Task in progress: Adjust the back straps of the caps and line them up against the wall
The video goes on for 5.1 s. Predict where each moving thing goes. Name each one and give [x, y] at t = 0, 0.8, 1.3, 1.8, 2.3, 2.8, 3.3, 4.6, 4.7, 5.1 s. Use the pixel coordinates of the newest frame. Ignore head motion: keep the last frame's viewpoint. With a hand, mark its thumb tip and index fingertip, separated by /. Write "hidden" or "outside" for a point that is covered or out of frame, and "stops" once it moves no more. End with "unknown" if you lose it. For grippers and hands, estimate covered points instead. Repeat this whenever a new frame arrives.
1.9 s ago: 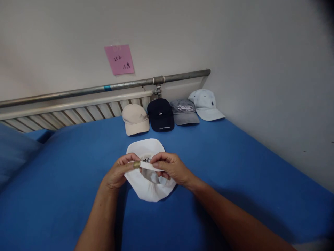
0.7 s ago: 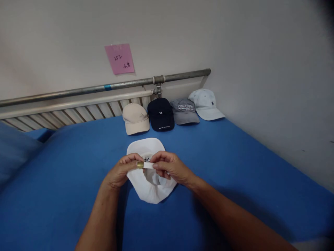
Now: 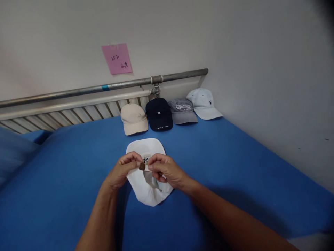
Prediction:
left hand: [142, 162]/[141, 161] [143, 165]/[141, 161] [143, 168]/[141, 161] [143, 168]/[143, 162] [144, 173]/[142, 172] [145, 171]/[145, 172] [146, 173]/[145, 172] [141, 180]/[144, 181] [141, 183]/[144, 182] [148, 180]/[144, 182]
right hand: [149, 166]/[149, 163] [149, 166]/[149, 162] [152, 170]/[150, 162] [152, 171]/[150, 164] [148, 171]/[143, 164] [152, 166]/[150, 162] [153, 162]/[152, 164] [148, 174]/[147, 177] [147, 174]/[147, 178] [146, 174]/[150, 179]

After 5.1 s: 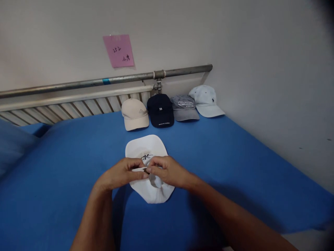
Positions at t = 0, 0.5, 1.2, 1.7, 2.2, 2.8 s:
left hand: [149, 175]/[145, 177] [149, 173]/[146, 176] [146, 172]/[144, 173] [148, 172]/[145, 173] [150, 173]/[149, 175] [136, 164]/[133, 168]
right hand: [147, 168]/[151, 174] [149, 168]/[149, 174] [148, 169]/[153, 176] [147, 167]/[153, 174] [147, 166]/[152, 176] [163, 160]/[159, 154]

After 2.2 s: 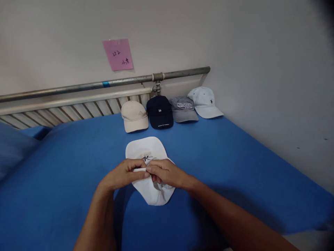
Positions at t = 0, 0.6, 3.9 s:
white CK logo cap: [149, 171] [150, 170] [128, 188]
left hand: [150, 174]/[149, 176] [136, 166]/[133, 170] unknown
right hand: [147, 168]/[152, 178] [163, 161]/[158, 156] [152, 167]/[158, 167]

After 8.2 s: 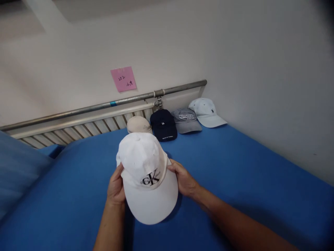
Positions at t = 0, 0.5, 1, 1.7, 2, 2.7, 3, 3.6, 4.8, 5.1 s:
white CK logo cap: [147, 176] [152, 182] [153, 185] [160, 178] [161, 173] [110, 140] [114, 135] [114, 139] stops
left hand: [125, 164]/[130, 157] [128, 162]/[136, 158] [136, 168]/[145, 165] [140, 181]/[149, 177] [153, 203]/[149, 185] [106, 155]/[103, 148] [109, 147]/[107, 141] [109, 151]/[100, 150] [130, 147]/[129, 142] [135, 146]/[139, 142]
right hand: [166, 165]/[164, 165] [169, 157]/[163, 158] [174, 152]/[164, 151] [178, 147]/[171, 146] [178, 145]/[173, 144] [147, 154]/[144, 158] [146, 158]/[143, 161] [143, 163]/[141, 164] [142, 166]/[140, 166] [143, 167]/[140, 166]

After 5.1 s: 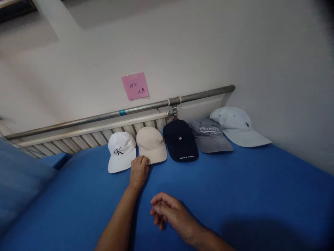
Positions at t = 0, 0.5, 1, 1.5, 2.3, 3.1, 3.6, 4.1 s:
pale blue polo cap: [237, 127] [237, 127] [237, 127] [237, 127] [237, 127] [244, 127] [247, 127] [247, 127]
left hand: [145, 165]/[149, 160] [140, 166]/[144, 163] [149, 183]/[151, 176] [172, 210]/[173, 203] [218, 209]/[221, 202] unknown
right hand: [156, 207]/[152, 204] [156, 207]/[152, 204] [161, 203]/[157, 199] [201, 207]/[198, 205] [237, 191]/[236, 189] [271, 141]/[267, 140] [272, 153]/[280, 151] [218, 184]/[216, 169]

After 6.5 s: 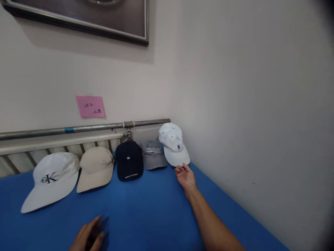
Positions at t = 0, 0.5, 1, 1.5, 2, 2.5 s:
pale blue polo cap: [174, 144] outside [95, 241] [107, 229] [107, 227] [109, 226]
right hand: [181, 161]/[181, 162] [139, 200]/[138, 198] [122, 226]/[121, 208] [131, 216]/[131, 215] [126, 236]/[119, 240] [119, 239]/[115, 239]

